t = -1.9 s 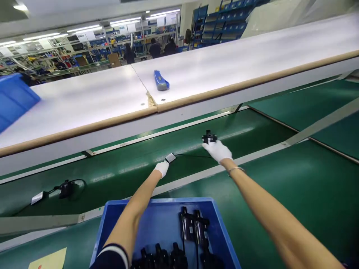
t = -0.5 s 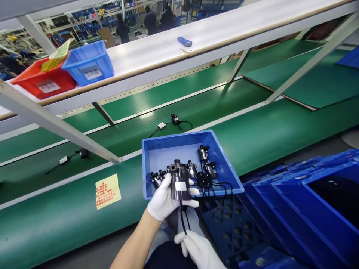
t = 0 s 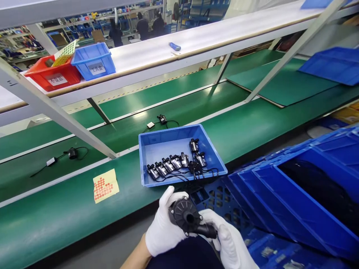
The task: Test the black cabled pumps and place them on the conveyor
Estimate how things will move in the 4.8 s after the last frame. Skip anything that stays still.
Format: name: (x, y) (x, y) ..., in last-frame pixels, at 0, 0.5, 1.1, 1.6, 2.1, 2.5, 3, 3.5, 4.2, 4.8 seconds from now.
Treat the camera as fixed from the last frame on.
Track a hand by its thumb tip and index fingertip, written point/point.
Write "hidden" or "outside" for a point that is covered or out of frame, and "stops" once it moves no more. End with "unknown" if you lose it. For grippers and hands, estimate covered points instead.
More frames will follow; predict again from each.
black cabled pump: (186, 214) (204, 206) (201, 205) (196, 211) (188, 215) (185, 216) (178, 220) (186, 229) (189, 220) (174, 211)
left hand: (195, 231)/(172, 188) (218, 229)/(187, 180) (219, 233)/(184, 180) (211, 236)/(179, 183) (202, 246)/(174, 187) (198, 255)/(176, 187) (182, 255)/(172, 189) (197, 257)/(172, 195) (205, 245)/(172, 186) (178, 223)/(163, 192)
right hand: (216, 226)/(193, 226) (242, 218)/(212, 220) (236, 219)/(209, 216) (227, 223)/(204, 219) (222, 235)/(198, 228) (220, 252)/(198, 234) unknown

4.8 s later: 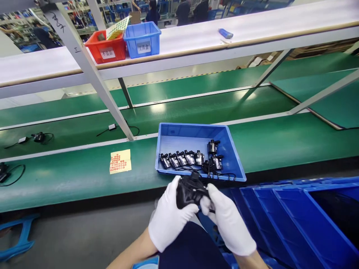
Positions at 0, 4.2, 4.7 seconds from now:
black cabled pump: (191, 192) (182, 112) (182, 112)
black cabled pump: (213, 147) (209, 204) (220, 207)
left hand: (193, 202)/(180, 175) (229, 225)/(221, 201) (244, 226)/(235, 190)

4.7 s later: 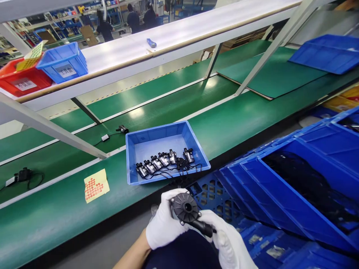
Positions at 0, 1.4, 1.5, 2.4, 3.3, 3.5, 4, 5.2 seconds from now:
black cabled pump: (185, 208) (176, 213) (176, 214) (177, 215) (178, 216) (180, 215) (178, 212) hidden
left hand: (195, 226)/(180, 194) (188, 233)/(172, 199) (188, 234)/(172, 200) (189, 235)/(173, 199) (189, 235)/(173, 200) (188, 233)/(173, 201) (146, 208)/(156, 204) (153, 186)/(168, 207)
right hand: (217, 234)/(195, 221) (205, 238)/(188, 227) (205, 240)/(188, 229) (206, 242)/(189, 229) (208, 243)/(191, 229) unknown

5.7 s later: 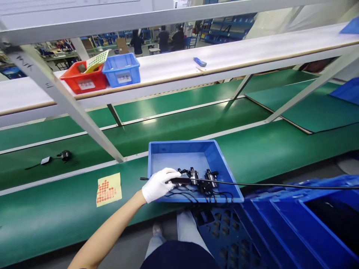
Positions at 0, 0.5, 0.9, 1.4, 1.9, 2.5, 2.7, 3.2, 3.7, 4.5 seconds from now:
black cabled pump: hidden (215, 109) (192, 121) (184, 123) stops
black cabled pump: (211, 179) (211, 179) (211, 181) (211, 183) (222, 161) (242, 224) (240, 223) (251, 246) (246, 242) (244, 241)
left hand: (173, 183)/(180, 176) (180, 127)/(182, 126) (191, 165)/(194, 163) (199, 184)/(202, 187) (228, 168)/(221, 161) (262, 205)/(300, 235) (323, 258)/(285, 225) outside/(285, 236) outside/(278, 238) outside/(268, 235)

